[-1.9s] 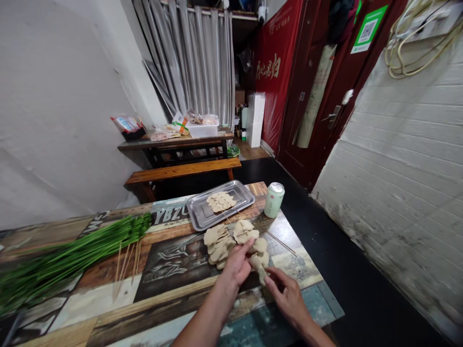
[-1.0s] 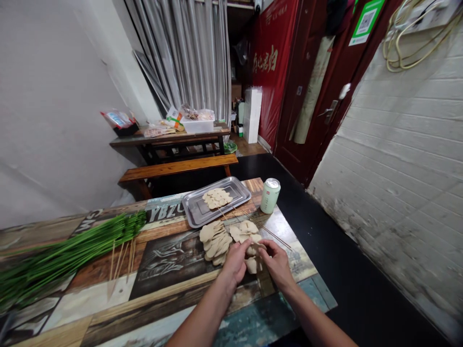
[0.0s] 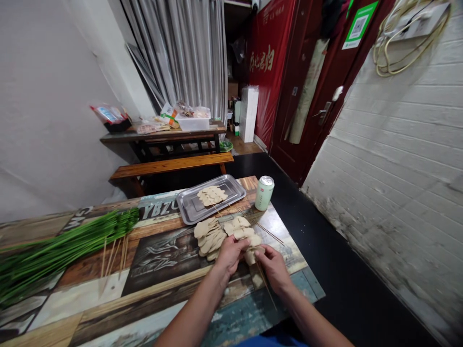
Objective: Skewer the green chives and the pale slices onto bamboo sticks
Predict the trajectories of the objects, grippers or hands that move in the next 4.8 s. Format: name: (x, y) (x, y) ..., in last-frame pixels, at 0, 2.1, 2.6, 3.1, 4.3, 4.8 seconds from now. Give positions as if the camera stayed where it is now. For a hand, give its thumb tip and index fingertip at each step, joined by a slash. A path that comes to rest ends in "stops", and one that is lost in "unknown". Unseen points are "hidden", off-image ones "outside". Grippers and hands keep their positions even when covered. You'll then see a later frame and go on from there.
bamboo skewer loaded with pale slices: (252, 251) (211, 193) (211, 194) (212, 193) hidden hidden
thin bamboo skewer: (271, 234) hidden hidden hidden (261, 232) (268, 252)
right hand: (257, 253)/(254, 248) (227, 199)/(227, 203) (225, 202)/(228, 203) unknown

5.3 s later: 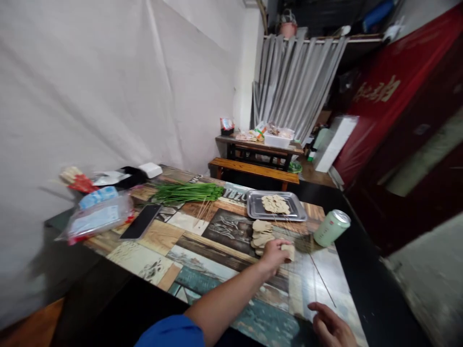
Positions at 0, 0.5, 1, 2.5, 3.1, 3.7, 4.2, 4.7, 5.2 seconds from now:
thin bamboo skewer: (313, 285) (314, 293) (320, 294) (320, 291) (317, 291) (316, 295) (317, 297) (318, 300) (320, 296)
pale oval slice: (288, 252) (293, 252) (294, 250) (298, 248) (302, 248) (306, 253) stops
left hand: (290, 254)/(291, 244) (295, 253)/(293, 248) (298, 249)/(298, 244) (301, 251)/(302, 244) (307, 252)/(306, 244) (315, 258)/(311, 245) (316, 255)/(313, 247) (318, 261)/(316, 257) (310, 253)/(313, 253)
right hand: (313, 315)/(307, 310) outside/(322, 326) outside/(330, 327) outside/(330, 326) outside/(328, 326) outside/(319, 328) outside/(319, 330) outside/(317, 332) outside/(321, 322)

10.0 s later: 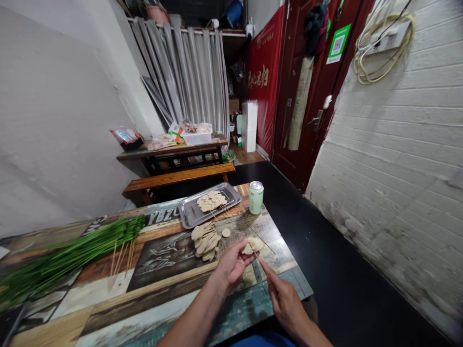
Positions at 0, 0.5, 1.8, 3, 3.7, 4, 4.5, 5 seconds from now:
thin bamboo skewer: (258, 258) (258, 258) (255, 263) (250, 265) (252, 265) (251, 263) stops
pale oval slice: (253, 246) (253, 246) (251, 247) (245, 247) (248, 248) (248, 248) (245, 246) (237, 239)
left hand: (248, 241)/(250, 240) (249, 242)/(250, 239) (246, 242)/(248, 241) (245, 246)/(246, 245) (245, 246)/(247, 246) (244, 245)/(246, 245) (234, 238)/(245, 241) (232, 239)/(233, 237)
right hand: (271, 284)/(261, 263) (269, 284)/(260, 261) (262, 277)/(252, 269) (255, 275)/(248, 272) (257, 274)/(250, 274) (257, 271)/(249, 269) (259, 269)/(252, 266) (261, 279)/(255, 272)

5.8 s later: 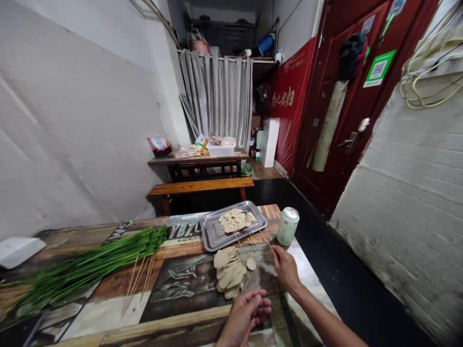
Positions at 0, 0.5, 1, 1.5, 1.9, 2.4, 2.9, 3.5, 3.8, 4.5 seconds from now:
thin bamboo skewer: (265, 238) (267, 297) (288, 311) (292, 310) (292, 311) (289, 313) (287, 316) (292, 327) (311, 345) (303, 324)
pale oval slice: hidden (242, 257) (269, 272) (271, 268) (271, 270) (272, 271) (270, 272) (256, 263) (257, 261) (260, 264)
left hand: (262, 294)/(265, 295) (238, 251)/(241, 247) (264, 266)/(265, 264) (263, 264)/(266, 261) (269, 275)/(267, 272) (267, 273)/(267, 270) (267, 273)/(266, 270) (256, 264)/(253, 260) (254, 259)/(254, 257) (261, 269)/(260, 262)
right hand: (273, 249)/(269, 249) (284, 325)/(275, 313) outside/(295, 334) (312, 344)/(299, 328) outside/(298, 333) outside/(295, 335) outside/(293, 341) outside outside outside

